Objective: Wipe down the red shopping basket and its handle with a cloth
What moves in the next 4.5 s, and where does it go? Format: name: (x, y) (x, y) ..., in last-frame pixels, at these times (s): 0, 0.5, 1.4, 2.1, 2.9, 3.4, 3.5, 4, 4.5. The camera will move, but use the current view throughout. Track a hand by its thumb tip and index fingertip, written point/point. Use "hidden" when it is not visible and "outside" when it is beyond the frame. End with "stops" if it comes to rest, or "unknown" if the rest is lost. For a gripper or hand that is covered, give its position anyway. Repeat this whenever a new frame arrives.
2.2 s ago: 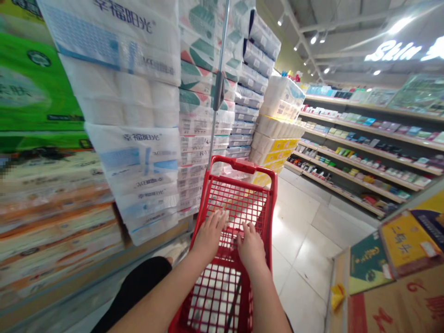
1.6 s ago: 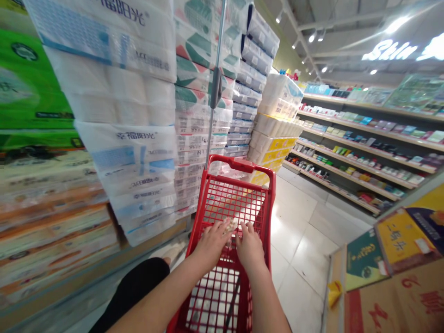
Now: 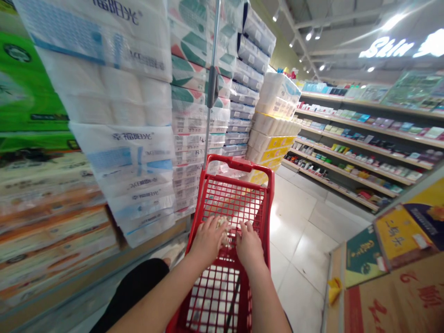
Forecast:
white cloth: (225, 231) (226, 223) (228, 229) (226, 219) (227, 209) (227, 212) (233, 217) (236, 218) (226, 209)
left hand: (221, 239)/(231, 226) (220, 240)/(233, 233) (223, 240)/(234, 234) (222, 225)/(230, 219) (225, 219)/(231, 207) (228, 222)/(230, 209) (230, 227)/(237, 214) (233, 228)/(240, 217) (227, 223)/(232, 209)

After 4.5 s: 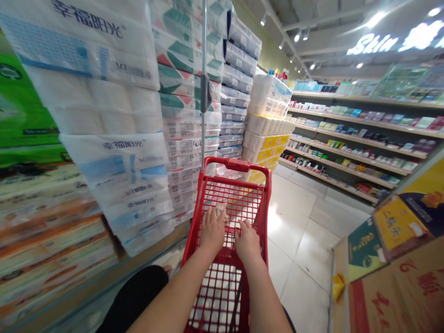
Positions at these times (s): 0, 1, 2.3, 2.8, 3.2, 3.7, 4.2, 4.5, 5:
white cloth: (221, 211) (231, 216) (235, 212) (236, 218) (230, 215) (236, 216) (231, 214) (228, 213) (233, 218)
left hand: (224, 225)/(228, 211) (226, 229)/(235, 216) (226, 226)/(234, 207) (235, 233)/(244, 222) (226, 229)/(238, 217) (224, 227)/(239, 215) (225, 225)/(237, 216) (222, 227)/(235, 216) (224, 230)/(236, 221)

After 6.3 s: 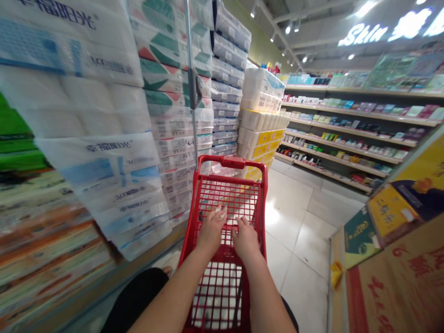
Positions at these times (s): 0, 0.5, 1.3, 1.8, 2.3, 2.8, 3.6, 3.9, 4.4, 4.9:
white cloth: (220, 212) (215, 209) (212, 206) (220, 211) (224, 214) (222, 213) (228, 221) (230, 218) (225, 214) (233, 213)
left hand: (216, 225)/(228, 214) (213, 223)/(225, 212) (213, 222)/(224, 209) (217, 226)/(229, 214) (218, 228)/(231, 215) (220, 227)/(228, 210) (224, 229)/(221, 219) (224, 231)/(222, 229) (220, 225)/(220, 221) (220, 226)/(220, 227)
right hand: (234, 229)/(235, 218) (234, 228)/(235, 218) (234, 229)/(235, 218) (235, 229)/(235, 219) (235, 229)/(235, 219) (233, 227)/(236, 216) (234, 229)/(232, 215) (240, 225)/(239, 210) (231, 231)/(227, 210) (237, 223)/(233, 209)

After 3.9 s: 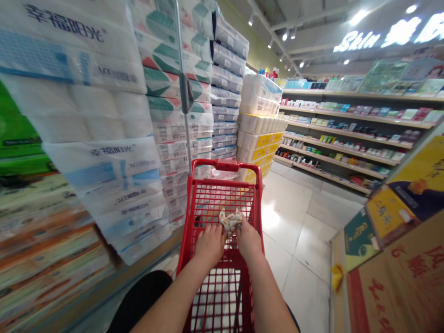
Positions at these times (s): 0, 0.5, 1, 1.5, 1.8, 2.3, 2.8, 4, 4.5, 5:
white cloth: (230, 220) (225, 216) (233, 215) (231, 216) (237, 215) (229, 223) (231, 219) (230, 220) (230, 225) (225, 238)
red shopping basket cart: (221, 245) (220, 244) (217, 244) (217, 245) (218, 245) (220, 246) (220, 247) (220, 245) (216, 252) (216, 256)
left hand: (225, 233)/(222, 231) (220, 227)/(220, 223) (220, 228)/(220, 229) (219, 230)/(219, 233) (220, 230)/(220, 233) (222, 231)/(221, 233) (222, 231)/(221, 233) (222, 238)/(221, 230) (222, 271)/(222, 242) (209, 268)/(219, 248)
right hand: (240, 227)/(239, 212) (231, 232)/(227, 212) (237, 225)/(233, 211) (232, 229)/(228, 215) (237, 228)/(231, 217) (234, 231)/(236, 211) (234, 230)/(232, 216) (236, 231)/(232, 216) (234, 238)/(228, 221) (228, 255)/(224, 237)

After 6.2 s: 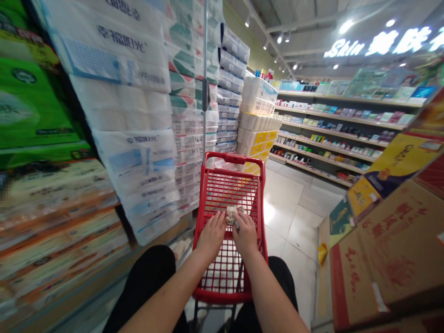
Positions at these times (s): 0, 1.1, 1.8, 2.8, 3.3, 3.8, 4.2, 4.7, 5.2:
white cloth: (233, 216) (238, 212) (239, 214) (240, 214) (243, 215) (240, 216) (237, 219) (244, 214) (239, 217)
left hand: (218, 231)/(229, 217) (221, 230)/(230, 219) (221, 232)/(232, 221) (222, 238)/(231, 226) (224, 238)/(229, 229) (226, 239)/(231, 227) (227, 238)/(232, 227) (228, 238)/(231, 221) (226, 230)/(229, 216)

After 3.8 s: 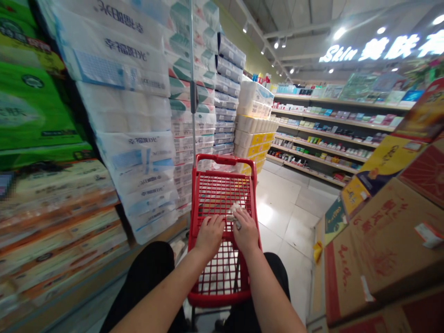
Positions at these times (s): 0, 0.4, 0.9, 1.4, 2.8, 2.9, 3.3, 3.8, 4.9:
left hand: (222, 234)/(227, 223) (223, 233)/(227, 223) (223, 234)/(227, 218) (222, 226)/(225, 213) (216, 228)/(221, 215) stops
right hand: (238, 222)/(234, 212) (237, 223)/(232, 214) (238, 223)/(233, 214) (234, 225)/(230, 213) (231, 227)/(227, 215) stops

